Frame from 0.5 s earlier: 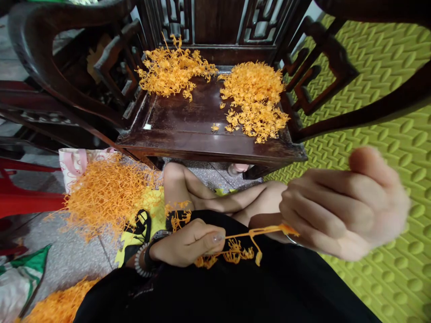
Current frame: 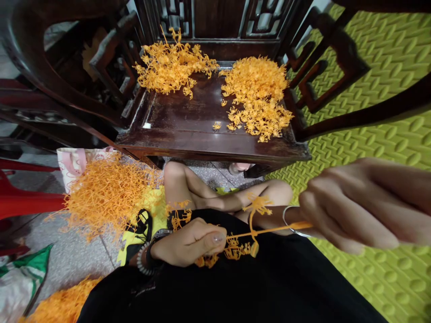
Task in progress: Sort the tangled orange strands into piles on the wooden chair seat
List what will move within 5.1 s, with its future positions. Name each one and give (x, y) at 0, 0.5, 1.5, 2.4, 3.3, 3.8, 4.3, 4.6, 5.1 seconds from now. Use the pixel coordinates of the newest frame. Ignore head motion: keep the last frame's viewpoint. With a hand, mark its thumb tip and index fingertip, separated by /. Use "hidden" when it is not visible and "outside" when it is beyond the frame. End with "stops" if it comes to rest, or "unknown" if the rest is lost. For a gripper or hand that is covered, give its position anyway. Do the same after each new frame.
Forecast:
branched orange plastic sprig: (228, 240) (210, 208) (204, 214) (208, 163) (208, 169) (222, 188) (198, 184) (198, 172) (217, 185)
left hand: (221, 236)/(204, 253) (201, 202)/(208, 218) (188, 185)/(185, 205) (194, 172)/(192, 166) (210, 175)/(211, 187) (222, 203)/(222, 220) (202, 196)/(204, 209) (200, 183)/(204, 193) (210, 180)/(213, 186)

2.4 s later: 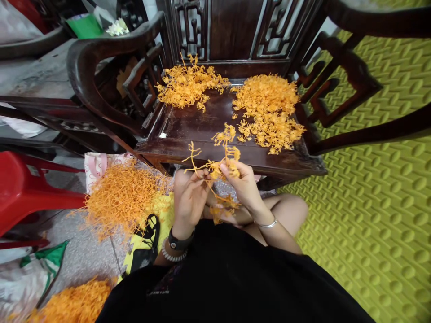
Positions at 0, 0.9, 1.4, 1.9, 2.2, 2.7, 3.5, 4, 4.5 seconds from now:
branched orange plastic sprig: (217, 172) (217, 178) (230, 197) (206, 192) (207, 180) (224, 194) (228, 205) (207, 215) (202, 184)
left hand: (203, 180)/(201, 175) (219, 184)/(218, 196) (229, 212)/(229, 229) (210, 203)/(211, 217) (208, 190)/(212, 201) (218, 188)/(220, 195) (231, 208)/(230, 223) (218, 211)/(216, 221) (212, 193)/(211, 206)
right hand: (220, 165)/(215, 169) (217, 179)/(220, 175) (275, 186)/(262, 205) (322, 110)/(319, 103) (266, 117)/(272, 118) (217, 181)/(221, 179) (291, 164)/(291, 193) unknown

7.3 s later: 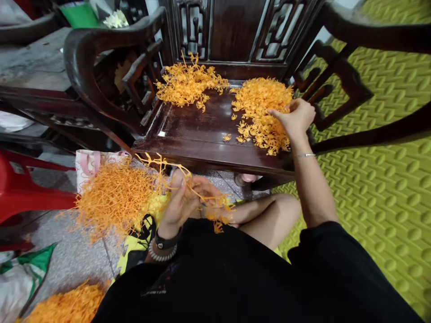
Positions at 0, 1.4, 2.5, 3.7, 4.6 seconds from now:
branched orange plastic sprig: (192, 187) (218, 192) (222, 208) (193, 205) (210, 187)
left hand: (186, 178)/(205, 184) (208, 180)/(216, 188) (225, 202)/(216, 214) (209, 193)/(204, 206) (223, 196)/(214, 216)
right hand: (276, 108)/(287, 112) (236, 177)/(227, 181) (291, 185)/(251, 186) (272, 106)/(284, 114) (231, 171)/(230, 183)

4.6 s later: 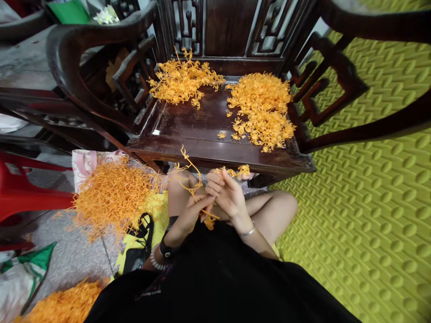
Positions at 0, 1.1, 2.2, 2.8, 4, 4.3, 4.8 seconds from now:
branched orange plastic sprig: (202, 184) (186, 199) (182, 192) (183, 193) (181, 191) (184, 191) (190, 198)
left hand: (215, 193)/(207, 212) (198, 196)/(189, 216) (186, 185)/(190, 197) (183, 185)/(187, 196) (185, 185)/(190, 192) (196, 189)/(196, 195) (199, 193)/(198, 199)
right hand: (222, 167)/(223, 180) (313, 155)/(304, 167) (226, 171)/(232, 176) (210, 184)/(211, 182) (226, 169)/(229, 172) (236, 176)/(241, 172) (228, 175)/(234, 171)

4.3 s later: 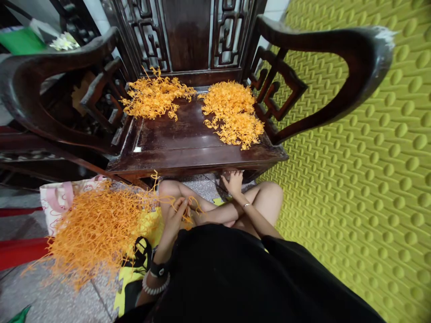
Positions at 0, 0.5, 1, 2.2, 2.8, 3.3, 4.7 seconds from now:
branched orange plastic sprig: (176, 203) (184, 209) (188, 205) (193, 202) (210, 198) (207, 204) (207, 181)
left hand: (188, 199)/(190, 204) (192, 202)/(192, 208) (196, 196)/(196, 202) (204, 193)/(204, 200) (226, 196)/(224, 201) (226, 207)/(226, 193) (206, 187)/(203, 188)
right hand: (224, 177)/(228, 172) (217, 177)/(221, 173) (215, 180)/(220, 176) (231, 174)/(233, 173) (225, 189)/(214, 187) (229, 170)/(223, 182) (258, 177)/(228, 168)

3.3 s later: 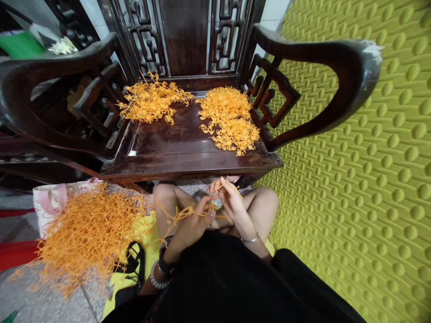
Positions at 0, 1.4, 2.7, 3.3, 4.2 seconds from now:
branched orange plastic sprig: (199, 210) (199, 187) (191, 211) (182, 186) (152, 149)
left hand: (217, 214)/(218, 200) (198, 193)/(196, 194) (190, 214)/(190, 240) (179, 189)/(185, 219) (162, 132)/(177, 158)
right hand: (221, 176)/(215, 188) (249, 185)/(221, 173) (324, 179)/(282, 205) (312, 129)/(283, 164) (180, 86)/(194, 90)

